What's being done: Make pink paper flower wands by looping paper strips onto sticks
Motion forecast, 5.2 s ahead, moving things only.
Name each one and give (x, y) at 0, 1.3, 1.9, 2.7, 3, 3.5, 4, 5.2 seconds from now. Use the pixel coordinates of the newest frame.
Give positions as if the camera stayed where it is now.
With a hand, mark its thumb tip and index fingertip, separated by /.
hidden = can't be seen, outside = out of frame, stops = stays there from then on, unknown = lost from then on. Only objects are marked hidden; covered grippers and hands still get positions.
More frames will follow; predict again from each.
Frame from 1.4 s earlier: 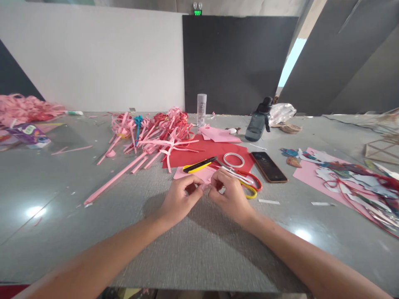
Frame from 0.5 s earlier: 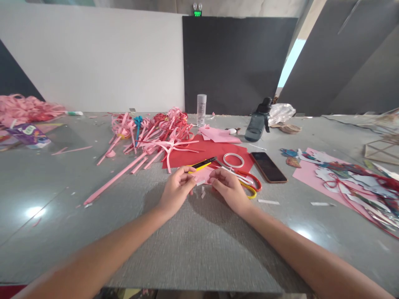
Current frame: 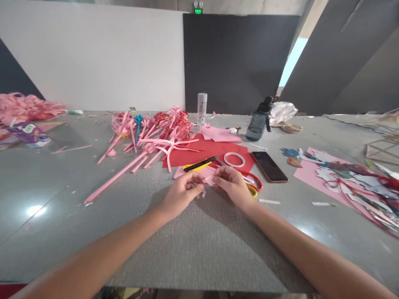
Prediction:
left hand: (205, 185)/(204, 182) (203, 183)/(202, 179) (204, 193)/(207, 198) (189, 176)/(189, 181) (190, 178)/(190, 182) (193, 185)/(195, 186) (179, 185)/(181, 190) unknown
right hand: (211, 179)/(215, 177) (205, 189)/(211, 182) (216, 179)/(215, 178) (214, 178)/(215, 179) (216, 179)/(216, 178) (214, 180)/(213, 180) (216, 180)/(214, 180) (210, 183)/(211, 185)

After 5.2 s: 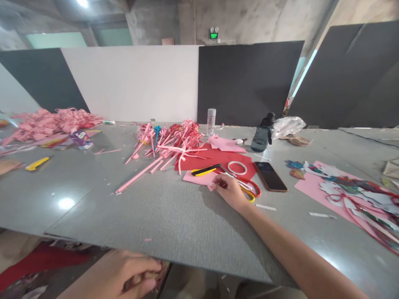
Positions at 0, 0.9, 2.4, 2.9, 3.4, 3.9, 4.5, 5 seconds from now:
small looped pink paper strip: (211, 186) (207, 196) (207, 201) (207, 202) (207, 203) hidden hidden hidden
right hand: (212, 185)/(213, 187) (207, 193)/(202, 193) (212, 195)/(207, 197) (215, 203)/(211, 203) (218, 196)/(209, 195) (210, 203)/(205, 206) stops

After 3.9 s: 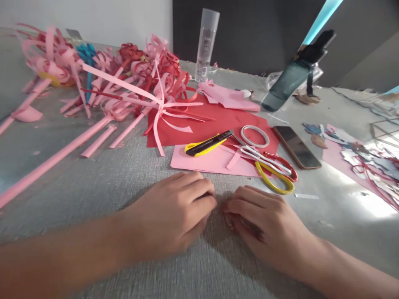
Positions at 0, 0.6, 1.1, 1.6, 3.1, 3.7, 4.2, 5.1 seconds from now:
left hand: (208, 211)/(211, 213) (209, 219)/(210, 220) (207, 215)/(214, 218) (207, 215)/(214, 218) (205, 211)/(218, 216) (206, 212)/(218, 217) (206, 212)/(218, 216) (207, 216)/(224, 219)
right hand: (235, 212)/(225, 218) (233, 215)/(223, 220) (233, 214)/(225, 220) (235, 215)/(226, 223) (238, 216)/(229, 223) (238, 219)/(231, 222) (235, 215)/(230, 222) (244, 224)/(237, 233)

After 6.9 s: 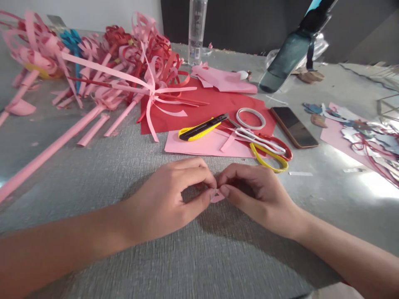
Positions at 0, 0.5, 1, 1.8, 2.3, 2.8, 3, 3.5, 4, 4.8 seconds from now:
small looped pink paper strip: (216, 195) (219, 202) (218, 201) (212, 183) (211, 183) (213, 183) (211, 194) (209, 193) (210, 191) (213, 193)
left hand: (214, 190)/(214, 196) (209, 192)/(212, 199) (209, 191)/(213, 195) (205, 176)/(206, 182) (200, 178)/(205, 179) (203, 185)/(203, 192) (202, 192)/(204, 197) (205, 183)/(205, 190) (198, 175)/(209, 178) (198, 190)/(205, 196)
right hand: (218, 191)/(219, 194) (218, 201)/(219, 203) (217, 201)/(218, 201) (211, 180)/(213, 185) (212, 179)/(210, 186) (218, 173)/(217, 175) (221, 183)/(217, 180) (219, 191)/(216, 191) (227, 192)/(216, 193) (223, 184)/(214, 194)

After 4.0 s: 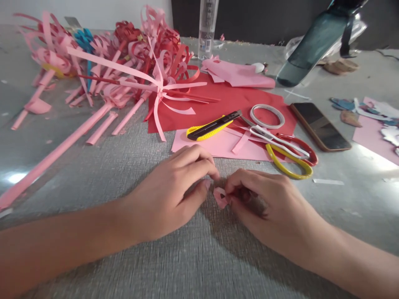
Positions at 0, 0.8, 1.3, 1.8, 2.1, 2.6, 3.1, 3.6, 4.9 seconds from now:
left hand: (207, 179)/(219, 184) (207, 196)/(214, 203) (208, 194)/(214, 203) (211, 194)/(215, 201) (218, 196)/(216, 197) (216, 203)/(215, 208) (214, 201)/(207, 211) (214, 202)/(207, 212) (220, 202)/(210, 207)
right hand: (239, 199)/(227, 201) (235, 190)/(224, 201) (236, 194)/(225, 203) (231, 194)/(227, 200) (231, 194)/(227, 200) (232, 196)/(231, 206) (234, 199)/(225, 202) (230, 199)/(228, 206) (238, 196)/(224, 196)

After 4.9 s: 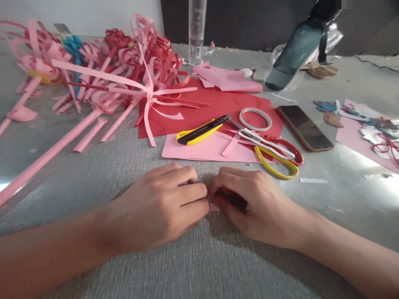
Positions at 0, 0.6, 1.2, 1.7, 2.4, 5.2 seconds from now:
left hand: (208, 206)/(199, 211) (203, 205)/(197, 211) (205, 208)/(197, 214) (206, 206)/(200, 212) (205, 206)/(197, 214) (188, 191)/(215, 168)
right hand: (227, 199)/(213, 200) (224, 199)/(213, 198) (217, 196)/(221, 200) (222, 200)/(215, 199) (217, 195)/(221, 203) unknown

